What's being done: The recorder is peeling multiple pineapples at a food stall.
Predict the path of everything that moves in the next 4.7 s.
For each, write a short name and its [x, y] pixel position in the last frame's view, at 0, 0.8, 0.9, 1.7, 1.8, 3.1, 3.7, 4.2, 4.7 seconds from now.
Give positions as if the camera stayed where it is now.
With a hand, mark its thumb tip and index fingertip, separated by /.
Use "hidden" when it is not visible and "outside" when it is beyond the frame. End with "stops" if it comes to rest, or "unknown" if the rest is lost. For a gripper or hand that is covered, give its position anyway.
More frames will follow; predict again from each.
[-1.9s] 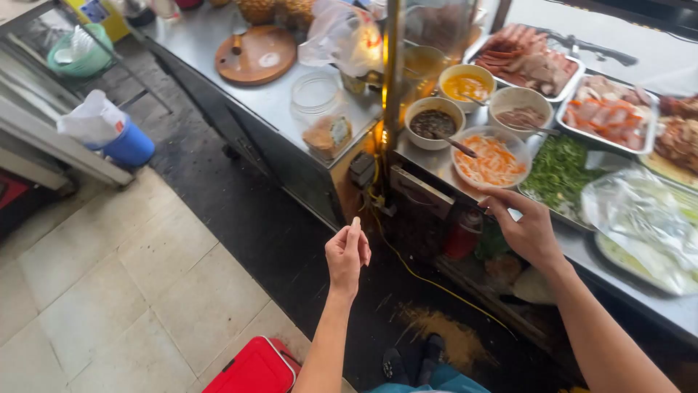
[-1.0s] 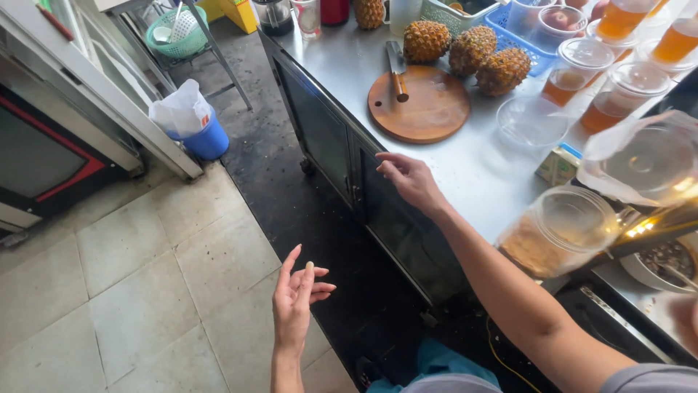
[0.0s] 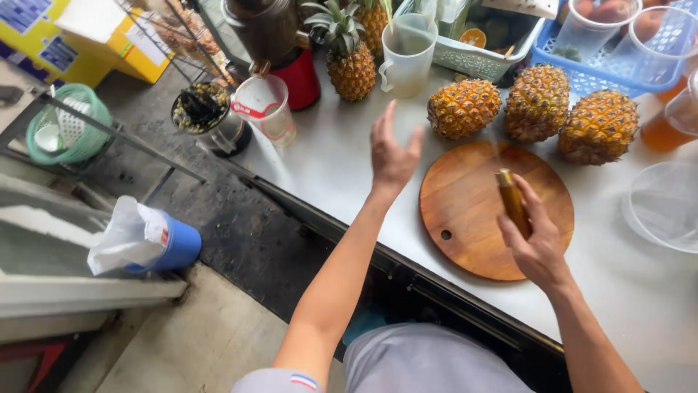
long knife with wooden handle: [504, 177] [523, 177] [518, 174] [486, 165] [481, 169] [469, 159] [531, 192] [485, 195] [482, 178]
small orange pineapple: [464, 108] [398, 108] [395, 112] [441, 156] [439, 157] [441, 162] [435, 168] [428, 161] [435, 167]
pale pineapple crown stub: hidden hidden hidden hidden hidden [474, 172] [557, 150] [627, 126] [627, 126]
left hand: [420, 129]/[391, 103] [413, 135]/[388, 85] [401, 144]/[384, 85] [437, 202]/[438, 131] [434, 200]/[436, 133] [426, 199]/[440, 143] [423, 200]/[433, 145] [419, 147]/[361, 118] [421, 203]/[432, 141]
right hand: [501, 219]/[516, 179] [509, 241]/[518, 215] [509, 237]/[522, 212] [486, 216]/[488, 194] [482, 216]/[483, 197] [466, 203]/[464, 195] [524, 234]/[524, 231] [484, 242]/[482, 231] [480, 232]/[481, 210]

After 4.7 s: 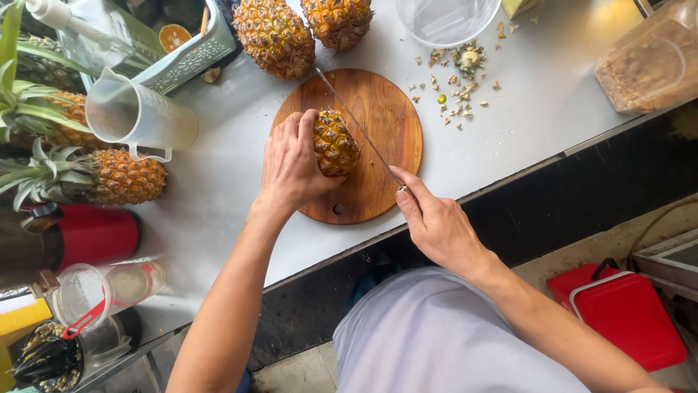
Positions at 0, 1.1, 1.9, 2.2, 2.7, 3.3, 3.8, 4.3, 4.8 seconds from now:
long knife with wooden handle: [369, 144] [341, 132] [352, 144] [357, 154] [424, 133] [418, 138] [405, 139] [372, 146] [387, 169]
small orange pineapple: [325, 144] [322, 141] [322, 139] [321, 141] [224, 149] [216, 174] stops
small orange pineapple: [274, 37] [274, 37] [274, 37] [274, 37] [274, 37] [275, 12] [331, 136] [340, 144] [341, 141]
left hand: [340, 179]/[314, 111] [345, 171]/[310, 115] [340, 172]/[309, 113] [340, 174]/[304, 115] [256, 166]/[195, 131] outside/[258, 15] [333, 174]/[318, 96] [357, 185]/[325, 113] [353, 180]/[329, 115]
right hand: [398, 194]/[395, 165] [370, 182]/[369, 155] [377, 186]/[376, 169] [377, 188]/[378, 173] [442, 173]/[445, 161] [442, 183]/[443, 165] [426, 184]/[425, 160] [397, 191]/[395, 166] [413, 221]/[412, 194]

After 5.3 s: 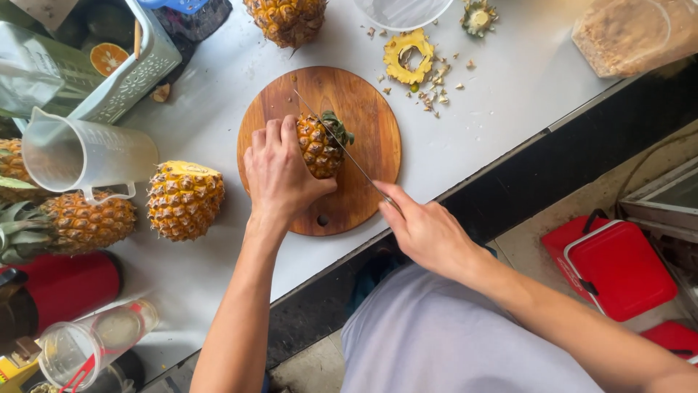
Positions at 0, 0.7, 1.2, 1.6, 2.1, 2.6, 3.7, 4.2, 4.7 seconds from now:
long knife with wooden handle: [358, 166] [357, 168] [408, 126] [365, 153] [354, 149] [342, 150] [350, 157] [413, 109] [382, 131]
small orange pineapple: [310, 146] [306, 149] [294, 165] [296, 162] [314, 146] [314, 142] [308, 143] [292, 163] [197, 92]
pineapple top slice with green stub: hidden [340, 130] [417, 75] [412, 105] [412, 105] [412, 105] [412, 105] [423, 82] [421, 89]
ring-shaped pineapple end slice: hidden hidden hidden hidden hidden hidden hidden [433, 101] [444, 115]
left hand: [330, 185]/[292, 121] [327, 182]/[291, 120] [299, 203]/[290, 139] [323, 173]/[259, 119] [341, 180]/[285, 110] [333, 181]/[288, 111] [331, 185]/[289, 114] [311, 196]/[268, 129] [231, 121]/[166, 59]
right hand: [384, 206]/[379, 179] [383, 210]/[380, 189] [424, 171]/[426, 157] [396, 197]/[393, 171] [391, 202]/[386, 171] [376, 196]/[374, 164] [384, 201]/[377, 174] [431, 155]/[433, 140] [412, 170]/[410, 149]

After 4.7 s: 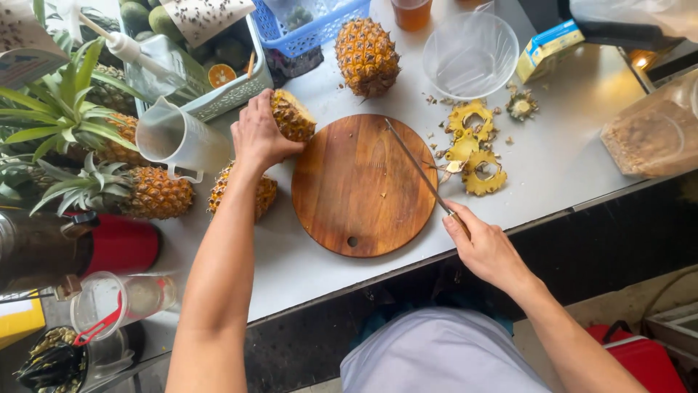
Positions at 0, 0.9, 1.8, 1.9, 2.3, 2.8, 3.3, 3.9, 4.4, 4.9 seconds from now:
long knife with wooden handle: [428, 180] [457, 170] [392, 176] [387, 175] [385, 172] [398, 196] [408, 217] [424, 180] [398, 187] [404, 204]
small orange pineapple: [286, 118] [264, 137] stops
small orange pineapple: [366, 57] [365, 104] [364, 172] [363, 173] [363, 171] [364, 172] [368, 176] [334, 179] [358, 169] [364, 171]
left hand: [302, 146]/[269, 90] [368, 132]/[346, 72] [375, 210]/[351, 146] [376, 207]/[352, 148] [372, 208]/[352, 148] [370, 212]/[354, 148] [373, 214]/[357, 150] [354, 181]/[308, 153] [373, 200]/[352, 140] [372, 203]/[352, 148]
right hand: [448, 217]/[449, 200] [470, 211]/[470, 202] [408, 217]/[410, 195] [405, 217]/[406, 195] [406, 220]/[407, 197] [417, 236]/[416, 219] [425, 255]/[422, 235] [438, 212]/[442, 199] [415, 227]/[414, 204] [420, 241]/[418, 219]

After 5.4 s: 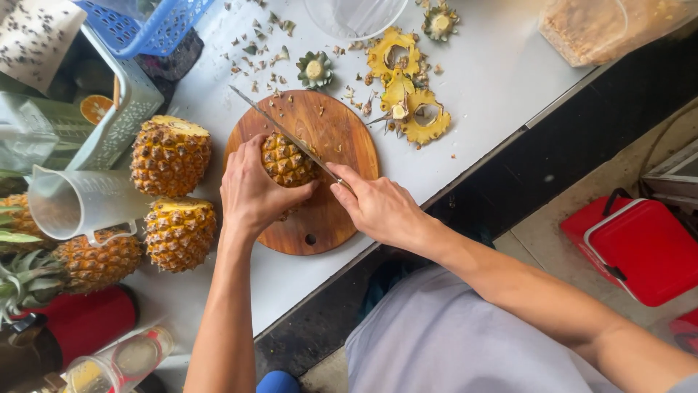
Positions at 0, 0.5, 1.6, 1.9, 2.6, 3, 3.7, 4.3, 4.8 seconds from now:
long knife with wooden handle: [304, 150] [341, 180] [388, 125] [356, 128] [346, 162] [337, 176] [322, 177] [342, 195] [322, 174]
small orange pineapple: [284, 163] [283, 166] [245, 197] [245, 202] [285, 179] [288, 176] [298, 174] stops
left hand: [310, 186]/[266, 135] [310, 187]/[262, 134] [219, 206]/[198, 202] [218, 210]/[168, 222] [308, 209]/[259, 151] [314, 209]/[262, 142] [329, 207]/[279, 142] [326, 205]/[275, 143] [322, 208]/[275, 147]
right hand: [341, 190]/[337, 164] [365, 213]/[359, 188] [404, 163]/[403, 147] [376, 161]/[376, 129] [370, 199]/[364, 166] [370, 221]/[363, 186] [357, 224]/[355, 190] [379, 241]/[374, 207] [362, 221]/[358, 192]

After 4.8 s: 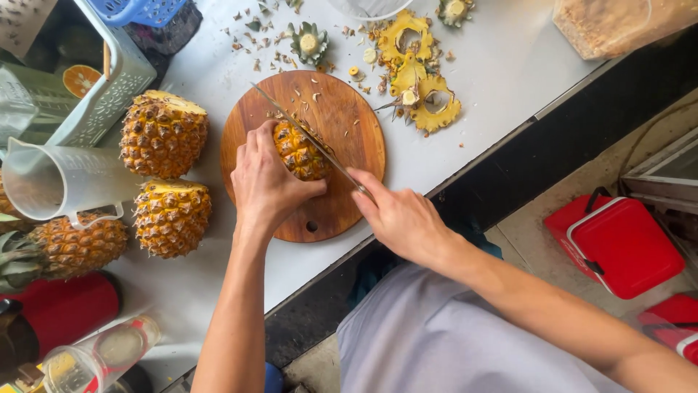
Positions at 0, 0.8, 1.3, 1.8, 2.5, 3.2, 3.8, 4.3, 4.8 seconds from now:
long knife with wooden handle: [323, 151] [328, 158] [367, 139] [362, 156] [334, 164] [336, 170] [355, 197] [380, 136] [359, 184]
small orange pineapple: [296, 151] [294, 160] [281, 188] [295, 169] [301, 172] [296, 185] [288, 190] [235, 184] [305, 177]
left hand: [321, 187]/[273, 121] [317, 190]/[272, 126] [300, 222]/[275, 150] [320, 172]/[248, 148] [334, 191]/[269, 144] [317, 193]/[265, 147] [300, 197]/[268, 155] [233, 169]/[206, 150] [336, 184]/[270, 147]
right hand: [363, 200]/[360, 171] [355, 190]/[354, 171] [397, 180]/[397, 158] [390, 200]/[384, 166] [376, 212]/[370, 181] [372, 208]/[364, 181] [383, 228]/[370, 203] [401, 190]/[397, 169] [403, 233]/[394, 200]

